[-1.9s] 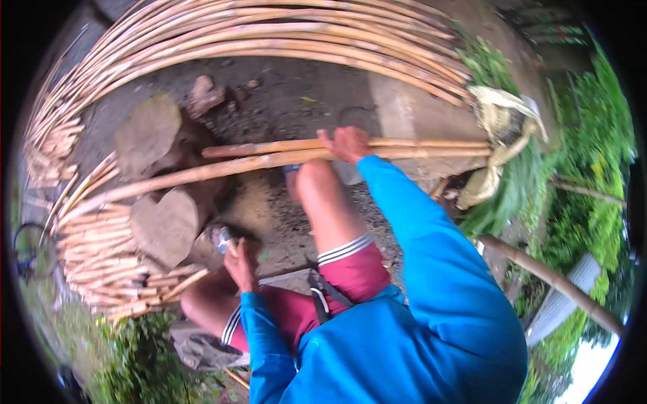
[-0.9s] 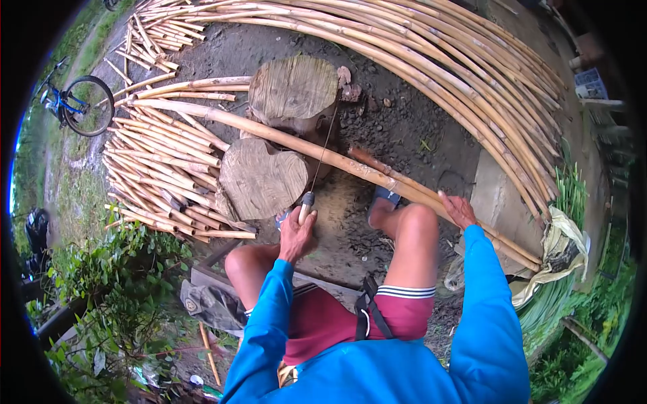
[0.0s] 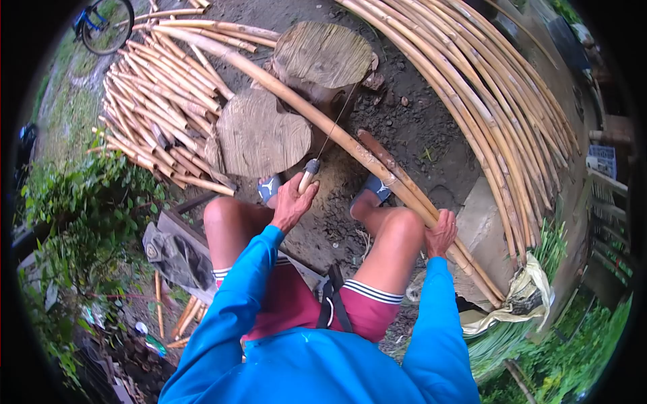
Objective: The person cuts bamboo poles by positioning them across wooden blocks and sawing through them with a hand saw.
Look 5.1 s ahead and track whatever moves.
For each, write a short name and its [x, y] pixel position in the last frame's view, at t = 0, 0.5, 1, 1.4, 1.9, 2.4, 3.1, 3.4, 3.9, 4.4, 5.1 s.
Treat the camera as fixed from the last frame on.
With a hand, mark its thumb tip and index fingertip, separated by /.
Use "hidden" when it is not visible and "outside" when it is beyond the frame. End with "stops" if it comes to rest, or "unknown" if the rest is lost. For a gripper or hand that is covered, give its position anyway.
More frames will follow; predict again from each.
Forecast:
hand saw: [321, 150] [313, 160] [332, 159] [328, 156] [323, 159] [318, 155] [331, 162] [318, 169] [331, 160] [324, 159] [340, 163]
long thick bamboo pole: [349, 142] [352, 140] [357, 142] [355, 143] [340, 138] [334, 136] [347, 147] [367, 168] [366, 171] [343, 147] [343, 145]
shorter thin bamboo stick: [435, 213] [430, 221] [432, 224] [434, 217] [433, 223] [433, 218] [439, 221] [445, 227] [453, 237] [441, 224] [439, 220]
left hand: [317, 183]/[307, 187] [313, 188]/[303, 191] [329, 188]/[317, 193] [324, 188]/[313, 193] [324, 187]/[317, 188] [319, 186]/[313, 188] [325, 193]/[319, 196] [322, 194]/[316, 192] [327, 192]/[316, 199] [315, 192]/[310, 195] [329, 192]/[317, 194]
right hand: [427, 219]/[440, 215] [427, 230]/[424, 230] [426, 233]/[420, 230] [424, 228]/[434, 223] [425, 232]/[428, 227] [428, 225]/[427, 231] [425, 229]/[436, 233] [425, 229]/[439, 235] [436, 214]/[438, 231] [438, 212]/[439, 223] [438, 212]/[440, 223]

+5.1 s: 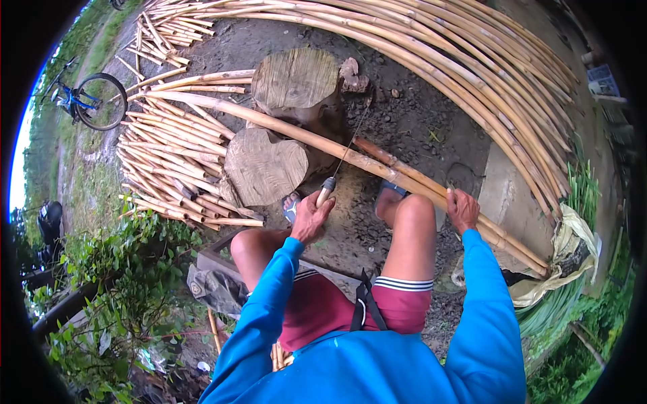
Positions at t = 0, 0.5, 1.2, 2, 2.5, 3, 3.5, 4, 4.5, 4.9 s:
hand saw: [337, 171] [338, 165] [250, 225] [215, 227] [206, 231] [207, 230] [193, 235] stops
shorter thin bamboo stick: [453, 197] [453, 198] [457, 182] [405, 157] [253, 90] [250, 146] [219, 127] [215, 113] [223, 118] [226, 118]
left hand: [334, 200]/[325, 205] [334, 192]/[326, 198] [263, 272]/[261, 278] [243, 265]/[245, 267] [240, 266]/[243, 268] [238, 266]/[242, 264] [229, 262]/[232, 266] [219, 261]/[225, 265] stops
right hand: [450, 189]/[456, 200] [449, 189]/[455, 200] [450, 175]/[459, 183] [425, 191]/[440, 195] [229, 111]/[261, 105] [248, 155]/[265, 148] [199, 131]/[209, 124] [205, 120]/[217, 110] [212, 123]/[219, 115] [210, 122]/[221, 115]

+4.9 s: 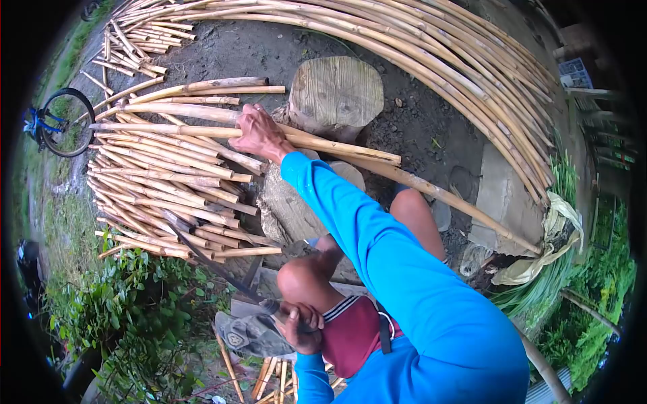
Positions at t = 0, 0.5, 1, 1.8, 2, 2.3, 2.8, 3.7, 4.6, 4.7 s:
hand saw: [238, 284] [239, 281] [248, 281] [247, 281] [247, 277] [252, 276] [254, 275] [290, 282] [285, 276] [288, 271]
shorter thin bamboo stick: [253, 134] [270, 130] [279, 135] [276, 134] [284, 136] [285, 138] [284, 138] [520, 169] [504, 226] [498, 223]
left hand: [292, 312]/[295, 313] [293, 311]/[296, 311] [300, 313]/[301, 313] [301, 313]/[302, 314] [303, 310]/[303, 311] [307, 309]/[308, 310] [308, 311]/[308, 307] [335, 310]/[331, 299] [318, 297]/[321, 297] [327, 294]/[329, 301]
right hand: [233, 139]/[245, 130] [250, 135]/[263, 126] [260, 141]/[270, 131] [261, 138]/[273, 126] [265, 139]/[274, 123] [265, 137]/[274, 122] [262, 141]/[275, 127] [509, 173]/[510, 176] [505, 231]/[511, 230] [503, 231]/[509, 232]

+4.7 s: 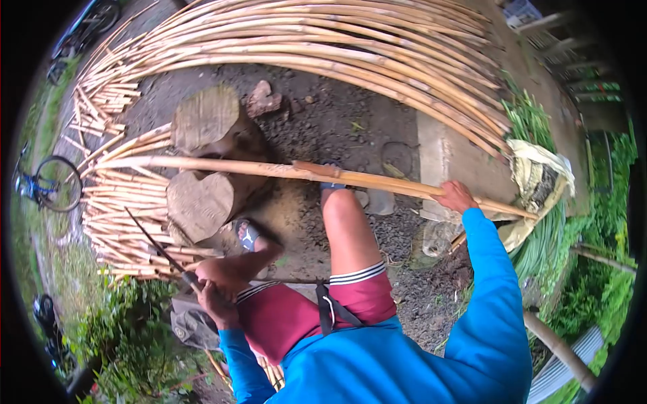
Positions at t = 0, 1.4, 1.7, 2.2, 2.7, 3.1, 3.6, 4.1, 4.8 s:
hand saw: [170, 261] [174, 262] [171, 257] [172, 257] [169, 254] [167, 255] [170, 255] [185, 251] [284, 200]
shorter thin bamboo stick: [425, 189] [426, 189] [411, 186] [402, 157] [385, 146] [376, 141] [360, 141] [372, 141] [372, 141]
left hand: [206, 280]/[210, 287] [208, 282]/[211, 286] [210, 281]/[206, 280] [209, 282]/[208, 281] [208, 281]/[206, 280] [206, 281]/[204, 280] [204, 283]/[210, 285] [203, 281]/[206, 272] [283, 227]/[285, 237]
right hand: [432, 197]/[444, 196] [417, 198]/[437, 199] [417, 197]/[436, 196] [404, 166]/[419, 162] [387, 153]/[392, 146] [359, 149]/[365, 142] [322, 151]/[327, 136] [300, 172]/[287, 163] [298, 170]/[320, 183]

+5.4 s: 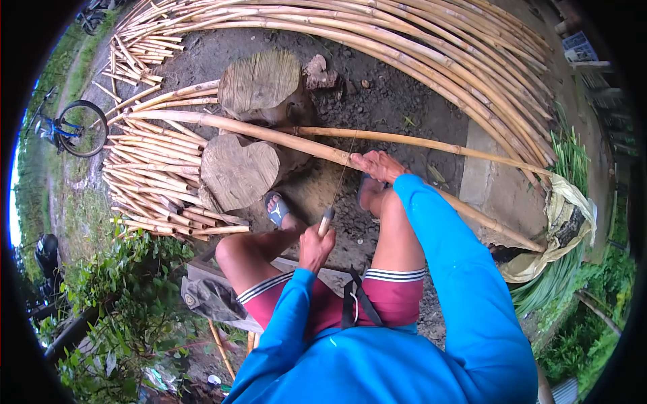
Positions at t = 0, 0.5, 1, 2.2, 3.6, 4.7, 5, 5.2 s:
hand saw: [335, 198] [328, 206] [327, 211] [330, 209] [331, 203] [343, 158] [343, 160] [326, 211]
long thick bamboo pole: [329, 154] [331, 154] [330, 155] [333, 156] [329, 153] [316, 148] stops
left hand: [332, 230]/[325, 233] [325, 242]/[318, 246] [326, 246]/[319, 248] [327, 244]/[321, 244] [330, 233]/[324, 239] [333, 200]/[328, 203] [328, 200]/[324, 205] [321, 237]/[320, 232]
right hand: [353, 158]/[373, 170] [362, 173]/[373, 173] [369, 178]/[373, 170] [370, 179]/[377, 167] [368, 178]/[373, 173] stops

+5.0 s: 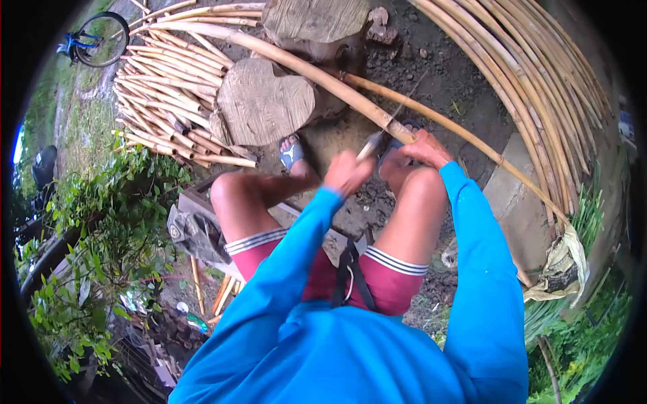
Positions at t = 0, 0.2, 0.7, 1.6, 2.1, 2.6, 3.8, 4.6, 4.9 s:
hand saw: [386, 125] [350, 173] [389, 121] [349, 173] [382, 129] [345, 176] [374, 140] [383, 127] [386, 122]
left hand: [357, 163]/[349, 166] [337, 201]/[336, 194] [369, 164]/[358, 161] [331, 205]/[328, 201] [361, 166]/[353, 168] [330, 209]/[327, 210] [358, 173]/[348, 175] [364, 167]/[357, 167] [361, 171]/[351, 174]

